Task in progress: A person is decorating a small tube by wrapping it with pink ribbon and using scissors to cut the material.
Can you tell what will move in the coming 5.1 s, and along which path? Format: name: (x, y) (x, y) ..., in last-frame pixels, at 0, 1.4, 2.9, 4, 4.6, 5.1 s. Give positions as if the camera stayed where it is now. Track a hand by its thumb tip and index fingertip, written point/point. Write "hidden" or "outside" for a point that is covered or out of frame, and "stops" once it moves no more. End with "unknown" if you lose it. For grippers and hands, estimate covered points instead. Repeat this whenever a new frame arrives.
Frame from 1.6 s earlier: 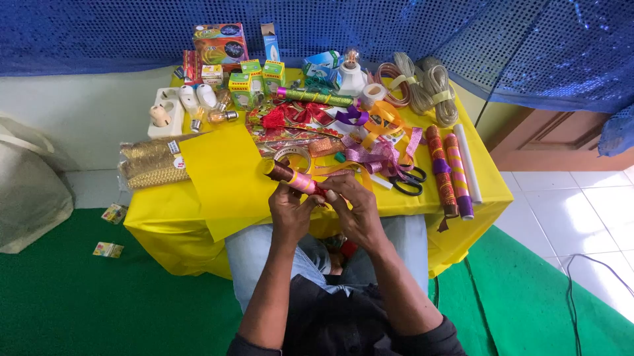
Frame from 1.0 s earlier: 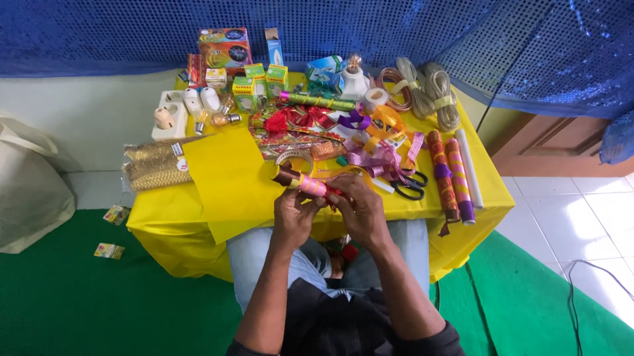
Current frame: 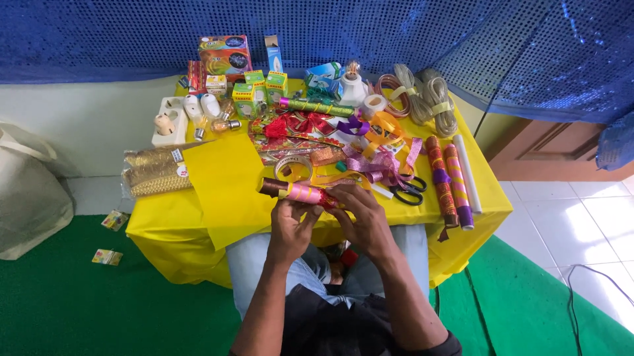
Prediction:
pink ribbon-wrapped tube with red tassel: (312, 196) (324, 204) (320, 198) (312, 196) (320, 194) (317, 194)
left hand: (323, 208)/(313, 187) (337, 211)/(326, 192) (331, 201)/(315, 188) (324, 201)/(309, 187) (327, 206)/(311, 187) (322, 203)/(310, 189)
right hand: (333, 208)/(327, 193) (345, 199)/(336, 200) (337, 198)/(329, 196) (327, 205)/(326, 189) stops

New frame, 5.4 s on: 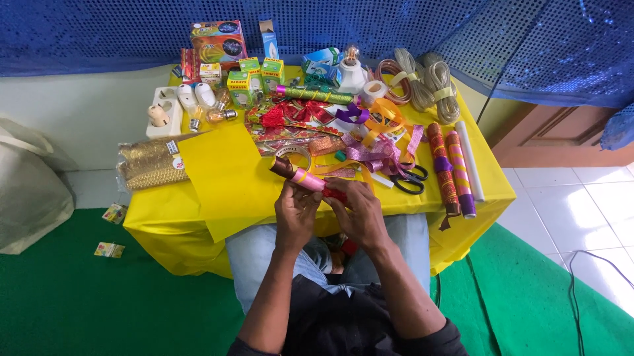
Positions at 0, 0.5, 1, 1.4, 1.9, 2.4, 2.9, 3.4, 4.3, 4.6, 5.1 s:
pink ribbon-wrapped tube with red tassel: (316, 185) (315, 186) (318, 187) (313, 183) (316, 193) (310, 192) (311, 195) (316, 199) (317, 185) (317, 177) (317, 177)
left hand: (322, 195)/(308, 178) (320, 195)/(308, 174) (327, 199)/(309, 178) (323, 195)/(306, 176) (333, 197)/(312, 182) (327, 197)/(300, 177) (328, 203)/(299, 177) (334, 206)/(306, 177) (323, 191)/(303, 174) (326, 184)/(309, 165) (332, 189)/(330, 173)
right hand: (330, 198)/(328, 185) (328, 198)/(324, 188) (331, 200)/(328, 187) (333, 198)/(331, 184) (333, 199)/(332, 193) (337, 198)/(340, 192) (338, 199)/(336, 199) (346, 196)/(338, 196) (330, 195)/(325, 186) (333, 190)/(330, 176) (334, 190)/(332, 178)

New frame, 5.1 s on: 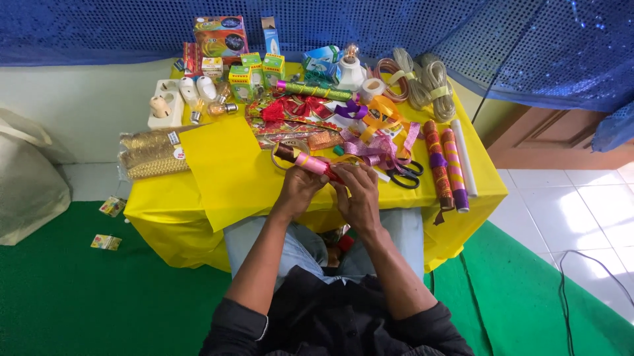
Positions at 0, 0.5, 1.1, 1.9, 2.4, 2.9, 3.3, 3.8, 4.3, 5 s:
pink ribbon-wrapped tube with red tassel: (318, 167) (314, 166) (314, 169) (296, 162) (294, 163) (297, 164) (298, 165) (295, 153) (270, 140) (273, 155)
left hand: (332, 179)/(331, 163) (326, 173)/(326, 163) (327, 172)/(327, 166) (294, 162)/(296, 153) (292, 163)/(293, 153) (296, 164)/(295, 153) (299, 165)/(297, 154) (295, 149)/(292, 141) (274, 143)/(273, 131) (279, 157)/(280, 149)
right hand: (334, 180)/(333, 169) (340, 186)/(352, 158) (386, 184)/(382, 178) (384, 187)/(380, 182) (384, 188)/(381, 183) (382, 188)/(380, 182) (383, 188)/(380, 183) (386, 185)/(383, 181) (406, 189)/(400, 186) (324, 166)/(320, 158)

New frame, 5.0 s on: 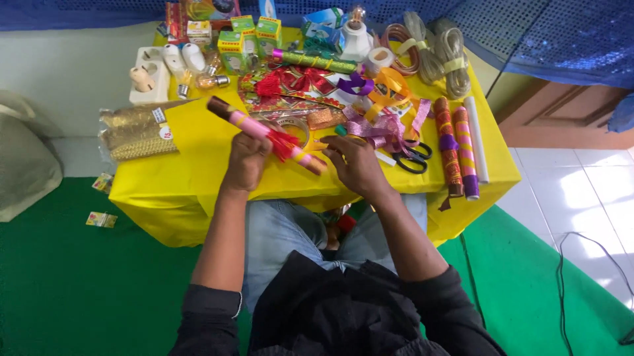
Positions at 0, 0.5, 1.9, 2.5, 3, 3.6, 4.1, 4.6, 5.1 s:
pink ribbon-wrapped tube with red tassel: (267, 136) (280, 152) (284, 157) (280, 156) (283, 158) (286, 162) (294, 166) stops
yellow tape roll: (290, 133) (286, 131) (296, 142) (291, 144) (294, 145) (299, 143) (303, 133) (307, 128) (304, 126)
left hand: (274, 139)/(275, 130) (290, 164)/(291, 150) (291, 167)/(293, 154) (285, 164)/(289, 151) (287, 168)/(290, 152) (297, 170)/(300, 153) (303, 176)/(307, 163) stops
right hand: (324, 149)/(320, 140) (300, 142)/(299, 142) (314, 155)/(320, 130) (362, 120)/(386, 95) (319, 156)/(312, 143) (322, 147)/(320, 148) (326, 134)/(327, 141) (337, 124)/(335, 128) (330, 120)/(332, 127)

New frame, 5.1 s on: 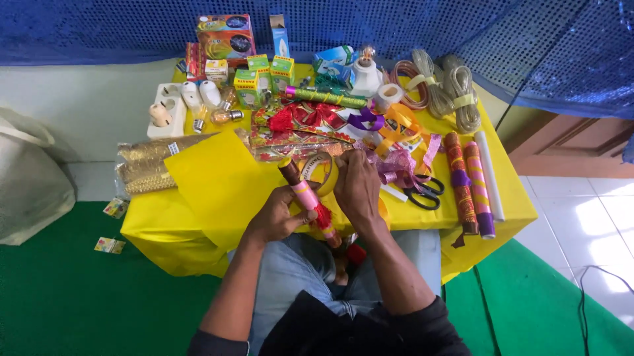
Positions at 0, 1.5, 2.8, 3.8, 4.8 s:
pink ribbon-wrapped tube with red tassel: (310, 203) (296, 183) (278, 181) stops
yellow tape roll: (319, 173) (311, 155) stops
pink glitter ribbon bundle: (397, 164) (397, 164) (397, 164) (395, 162) (425, 144)
left hand: (318, 216)/(321, 200) (307, 194)/(306, 186) (284, 184)/(281, 171) (286, 189)/(282, 174) (286, 189)/(283, 174)
right hand: (343, 160)/(344, 167) (327, 200)/(330, 180) (365, 199)/(359, 195) (392, 182)/(401, 169) (416, 180)/(416, 170)

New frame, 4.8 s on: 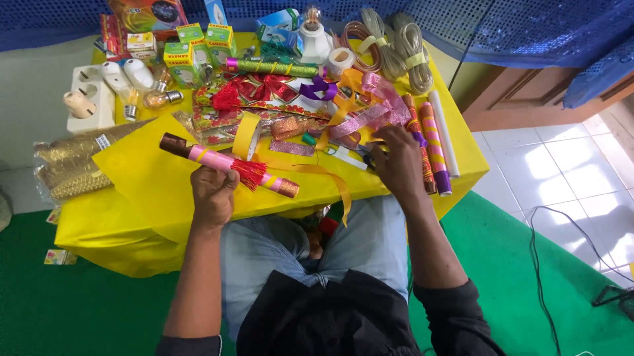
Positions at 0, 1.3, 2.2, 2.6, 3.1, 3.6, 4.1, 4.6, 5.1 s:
pink ribbon-wrapped tube with red tassel: (230, 166) (224, 164) (194, 134) (251, 173) (276, 213) (262, 208) (267, 206) (261, 208) (257, 203)
yellow tape roll: (247, 136) (247, 136) (202, 93) (284, 144) (311, 193) (291, 183) (303, 239) (301, 239) hidden
orange ribbon strip: (327, 173) (327, 173) (310, 172) (325, 170) stops
pink glitter ribbon bundle: (376, 109) (390, 117) stops
left hand: (238, 173)/(233, 157) (231, 168)/(227, 154) (193, 134)/(194, 127) (259, 189)/(263, 171) (280, 229)/(286, 211) (271, 222)/(274, 205) (274, 223)/(276, 203) (273, 223)/(273, 203) (271, 217)/(267, 195)
right hand: (373, 147)/(372, 137) (366, 153)/(363, 141) (331, 182)/(325, 170) (337, 176)/(331, 158) (328, 188)/(319, 167) (311, 174)/(302, 157) (323, 178)/(319, 158) (381, 164)/(378, 154) (385, 165)/(377, 147)

